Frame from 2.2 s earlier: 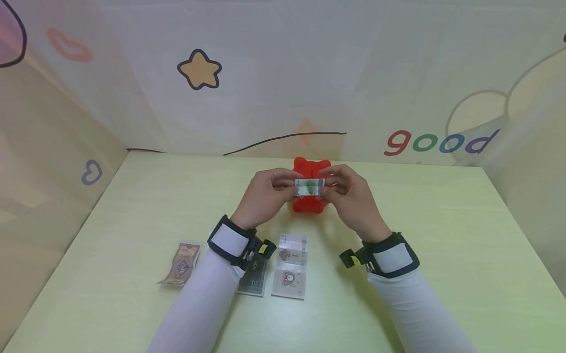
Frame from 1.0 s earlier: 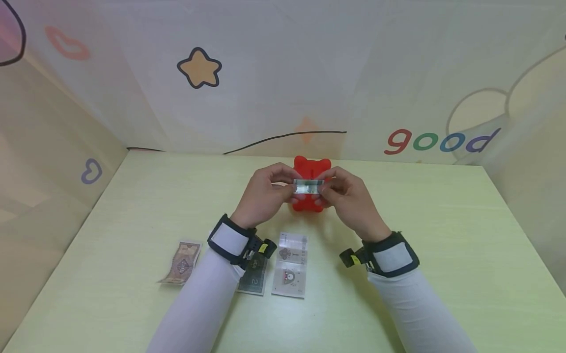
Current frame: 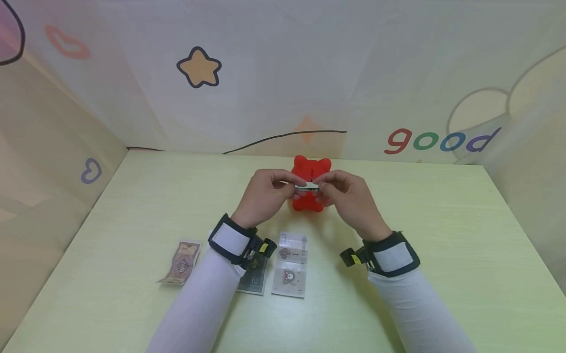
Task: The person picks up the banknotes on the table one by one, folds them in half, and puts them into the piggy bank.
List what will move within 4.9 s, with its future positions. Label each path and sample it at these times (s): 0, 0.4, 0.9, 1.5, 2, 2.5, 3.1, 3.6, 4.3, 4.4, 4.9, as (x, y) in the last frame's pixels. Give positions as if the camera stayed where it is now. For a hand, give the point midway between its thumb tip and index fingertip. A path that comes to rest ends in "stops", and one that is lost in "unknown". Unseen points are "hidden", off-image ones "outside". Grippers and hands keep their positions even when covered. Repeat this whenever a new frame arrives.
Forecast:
left hand: (303, 184) (307, 183) (310, 184) (307, 183) (308, 184) (311, 187) stops

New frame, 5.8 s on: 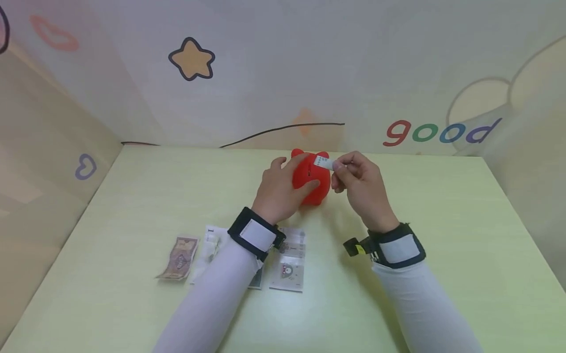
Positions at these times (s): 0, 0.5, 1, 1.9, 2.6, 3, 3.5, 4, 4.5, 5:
green and white banknote: (327, 164) (335, 161) (332, 170) (323, 172) (315, 165) (310, 162) (309, 165) (309, 171) hidden hidden
right hand: (335, 164) (337, 163) (330, 167) (320, 172) (311, 171) (310, 171) (313, 154) (312, 161) (310, 165) (310, 167)

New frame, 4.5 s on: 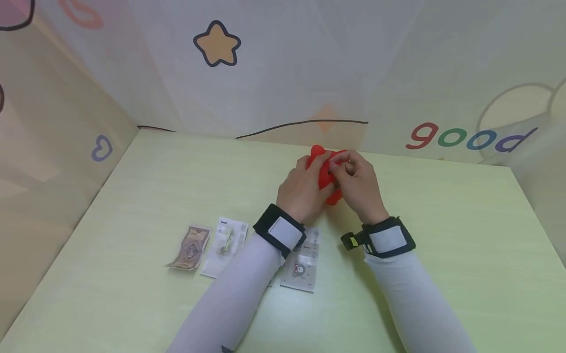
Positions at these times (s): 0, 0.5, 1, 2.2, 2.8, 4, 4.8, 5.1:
pale pinkish-white banknote: (301, 260) (301, 260) (301, 260) (301, 260) (301, 260) (301, 260) (313, 252) (317, 241)
left hand: (332, 171) (332, 171) (330, 171) (331, 171) (315, 177) (314, 223) (315, 218) (315, 213)
right hand: (331, 163) (331, 165) (331, 165) (332, 166) (337, 185) (322, 225) (330, 220) (336, 214)

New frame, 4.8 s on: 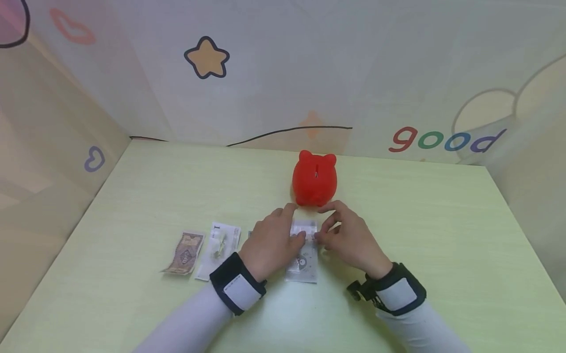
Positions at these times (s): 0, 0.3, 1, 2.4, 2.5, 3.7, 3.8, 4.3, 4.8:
pale pinkish-white banknote: (303, 252) (307, 242) (319, 222) (318, 182) (318, 182) (313, 187) (314, 188) (315, 183) (316, 182)
left hand: (304, 219) (303, 215) (313, 207) (306, 177) stops
right hand: (318, 221) (324, 214) (339, 193) (333, 180) stops

